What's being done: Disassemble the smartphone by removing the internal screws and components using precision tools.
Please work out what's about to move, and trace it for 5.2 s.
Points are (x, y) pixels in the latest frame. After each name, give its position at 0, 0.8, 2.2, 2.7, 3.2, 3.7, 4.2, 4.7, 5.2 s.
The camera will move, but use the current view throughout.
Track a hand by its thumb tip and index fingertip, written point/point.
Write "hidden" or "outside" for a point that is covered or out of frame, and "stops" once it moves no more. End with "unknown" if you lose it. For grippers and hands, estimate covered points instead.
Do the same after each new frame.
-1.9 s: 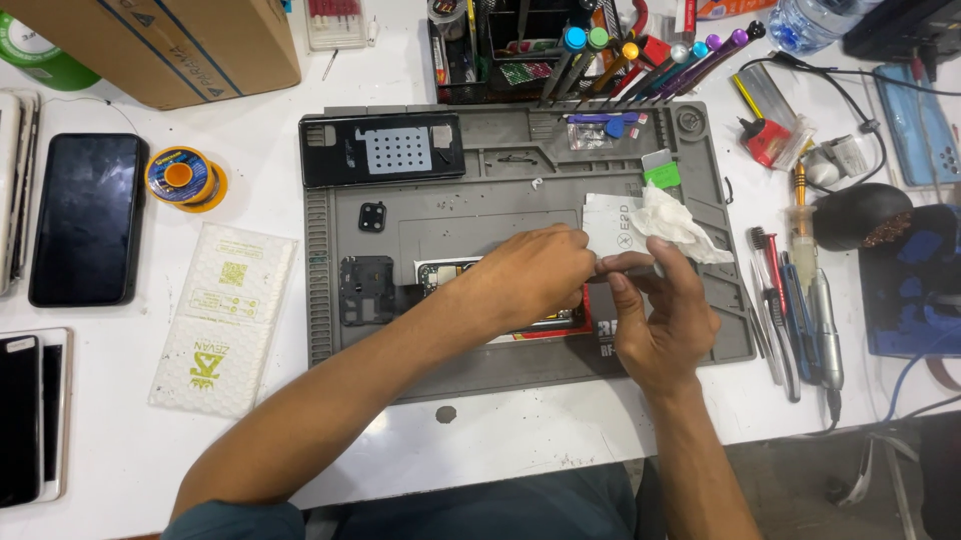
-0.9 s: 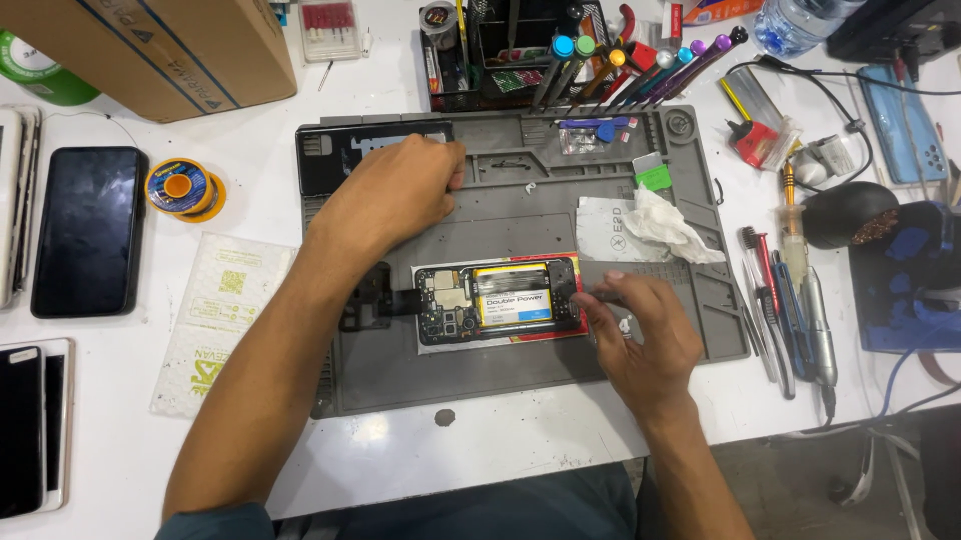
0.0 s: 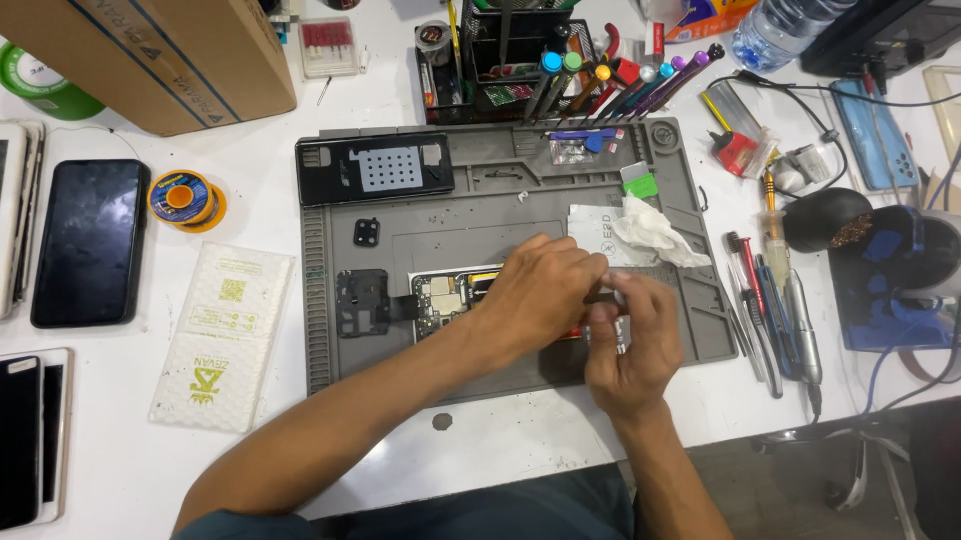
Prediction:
gray metal precision screwdriver: (604, 291) (604, 287) (682, 299) (636, 304) (630, 298) (642, 303) (603, 301) (577, 315) (581, 306)
left hand: (586, 297)/(590, 289) (592, 305)/(581, 295) (550, 328)/(551, 311) (546, 296)/(546, 296) (550, 300)/(555, 298) (557, 300)/(558, 298) (418, 206)/(412, 206) (418, 197)/(423, 187) (570, 310)/(572, 306)
right hand: (601, 302)/(614, 271) (595, 287)/(611, 261) (707, 305)/(788, 287) (641, 306)/(684, 278) (629, 298)/(663, 270) (655, 305)/(697, 278) (606, 303)/(631, 274) (559, 313)/(567, 296) (563, 303)/(578, 282)

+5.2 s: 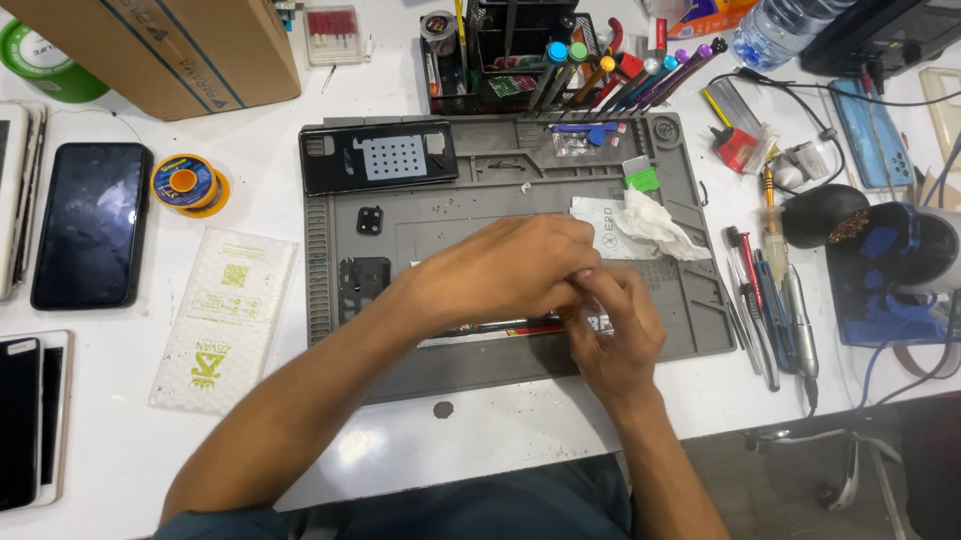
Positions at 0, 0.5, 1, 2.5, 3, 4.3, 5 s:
gray metal precision screwdriver: (583, 291) (579, 277) (578, 273) (586, 288) (623, 304) (582, 306) (571, 288)
left hand: (572, 295)/(574, 291) (589, 294)/(585, 283) (590, 293)/(592, 278) (538, 307)/(542, 297) (544, 300)/(545, 290) (444, 194)/(446, 190) (589, 318)/(575, 298)
right hand: (564, 289)/(580, 267) (572, 286)/(589, 258) (577, 288)/(594, 262) (574, 292)/(606, 257) (605, 308)/(675, 274) (568, 310)/(581, 292) (582, 315)/(581, 287)

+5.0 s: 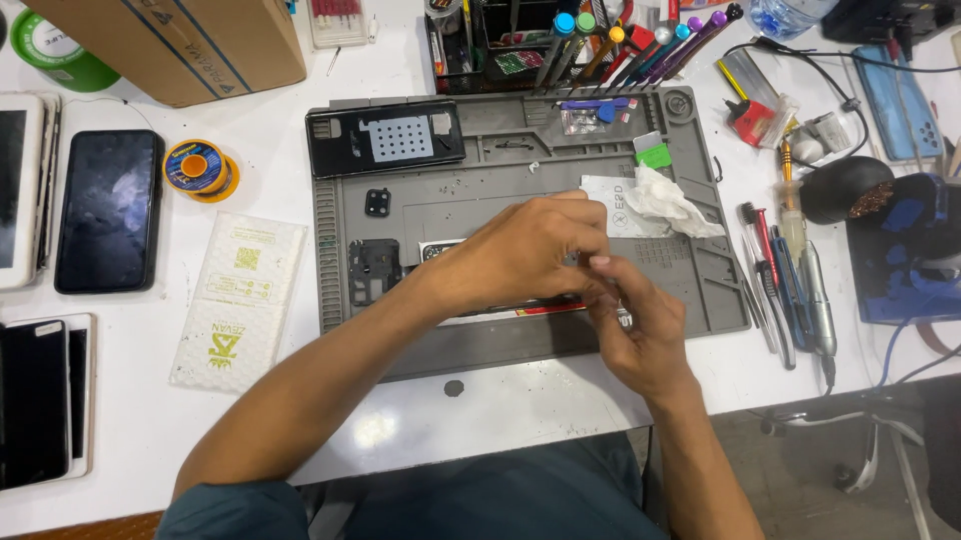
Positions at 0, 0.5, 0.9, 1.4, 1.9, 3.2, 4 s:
gray metal precision screwdriver: (587, 264) (599, 270) (590, 252) (583, 264) (608, 264) (649, 279) (620, 278)
left hand: (604, 293)/(590, 274) (614, 297)/(595, 276) (609, 283)/(585, 261) (610, 299)/(607, 291) (618, 295)/(609, 265) (561, 299)/(562, 286) (459, 186)/(472, 177)
right hand: (597, 292)/(597, 263) (576, 293)/(612, 259) (569, 278)/(603, 234) (578, 280)/(589, 259) (600, 287)/(630, 251) (640, 285)/(704, 247) (603, 284)/(644, 256)

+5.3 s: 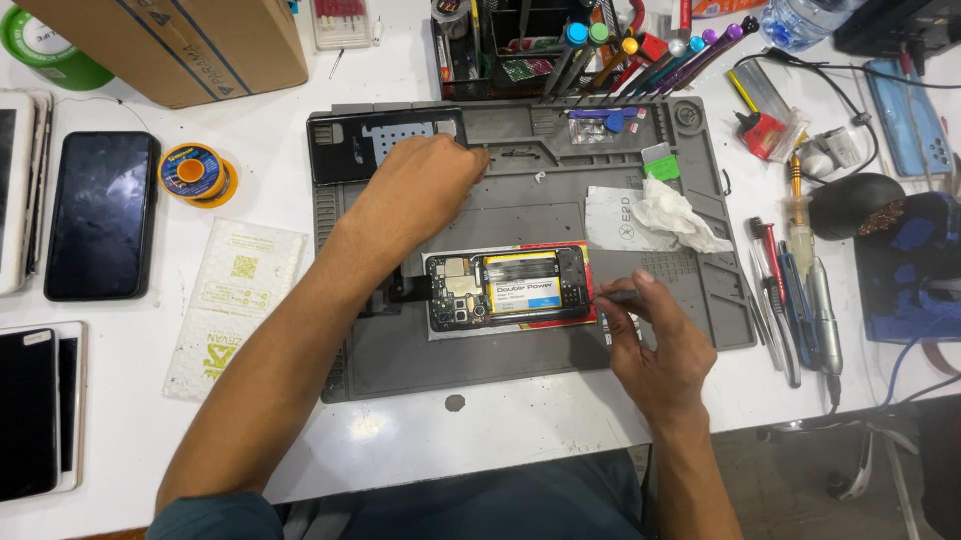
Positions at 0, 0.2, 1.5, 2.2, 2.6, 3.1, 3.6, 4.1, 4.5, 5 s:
gray metal precision screwdriver: (620, 295) (623, 308) (636, 291) (636, 294) (635, 290) (632, 280) (616, 296) (683, 304) (661, 285) (671, 285)
left hand: (453, 187)/(466, 172) (496, 208)/(510, 196) (632, 305)/(647, 298) (634, 303)/(647, 297) (634, 300)/(650, 293) (639, 299)/(640, 281) (578, 296)/(582, 286) (578, 320)/(581, 300) (552, 235)/(554, 230) (485, 178)/(501, 175)
right hand: (608, 300)/(642, 268) (611, 305)/(631, 278) (628, 304)/(647, 276) (631, 306)/(644, 279) (631, 313)/(640, 285) (613, 302)/(646, 268) (621, 303)/(637, 284) (680, 312)/(754, 296) (655, 294)/(668, 264) (644, 300)/(643, 291)

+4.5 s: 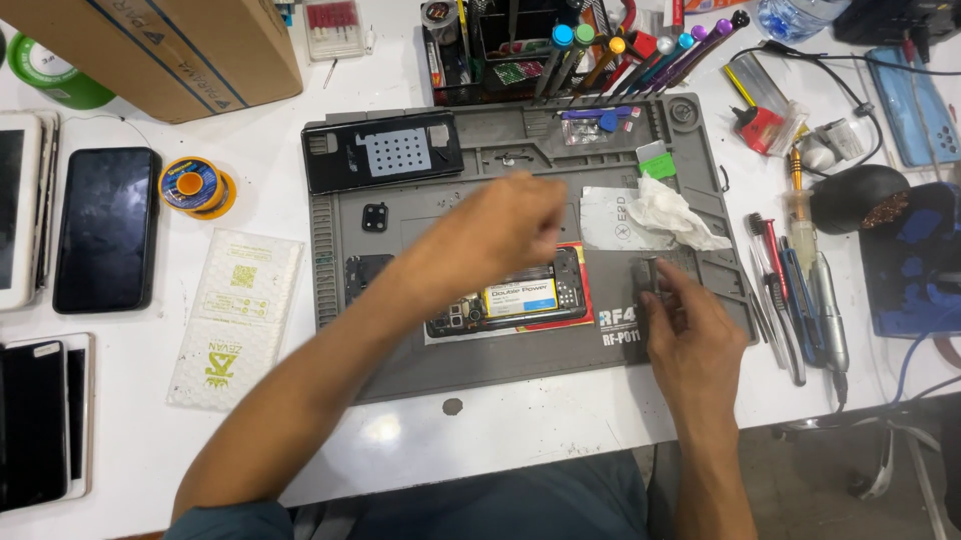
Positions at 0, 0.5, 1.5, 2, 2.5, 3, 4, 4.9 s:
gray metal precision screwdriver: (655, 285) (677, 283) stops
thin black pry stick: (758, 316) (758, 316) (758, 316) (758, 316) (758, 316) (758, 316) (758, 316) (725, 313)
left hand: (544, 238)/(546, 233) (475, 183)/(491, 180) (537, 335)/(540, 256) (539, 334)/(538, 257) (539, 333)/(538, 258) (539, 335)/(540, 254) (539, 333)/(539, 259) (551, 342)/(546, 245)
right hand: (651, 294)/(663, 263) (640, 300)/(639, 291) (596, 353)/(590, 314) (602, 340)/(588, 314) (599, 346)/(588, 316) (601, 336)/(597, 307) (580, 317)/(589, 306) (711, 333)/(718, 305)

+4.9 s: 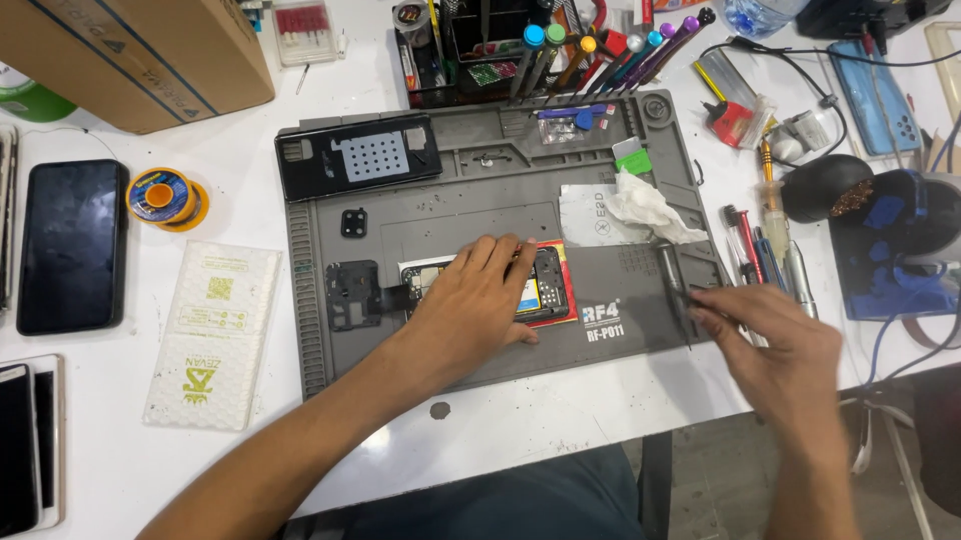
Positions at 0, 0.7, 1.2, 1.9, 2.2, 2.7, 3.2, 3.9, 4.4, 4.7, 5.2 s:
thin black pry stick: (706, 305) (679, 289) (737, 287) (733, 281) (700, 292) stops
black phone loudspeaker cover: (551, 282) (551, 282) (551, 282) (551, 282) (551, 282) (551, 282) (551, 282) (548, 270) (550, 261) (572, 278) (577, 277)
left hand: (537, 341)/(529, 244) (533, 342)/(534, 257) (530, 343)/(531, 256) (453, 347)/(448, 243) (431, 348)/(432, 247) (448, 349)/(437, 252) (452, 346)/(440, 252) (454, 347)/(442, 253) (453, 343)/(464, 283) (454, 345)/(457, 270) (455, 348)/(453, 265)
right hand: (693, 325)/(698, 297) (637, 305)/(644, 294) (694, 311)/(709, 280) (731, 311)/(742, 299) (722, 301)/(731, 288) (496, 292)/(502, 281) (541, 302)/(556, 265) (542, 274)/(565, 279) (569, 270)/(569, 276) (587, 263)/(581, 249) (575, 274)/(578, 260)

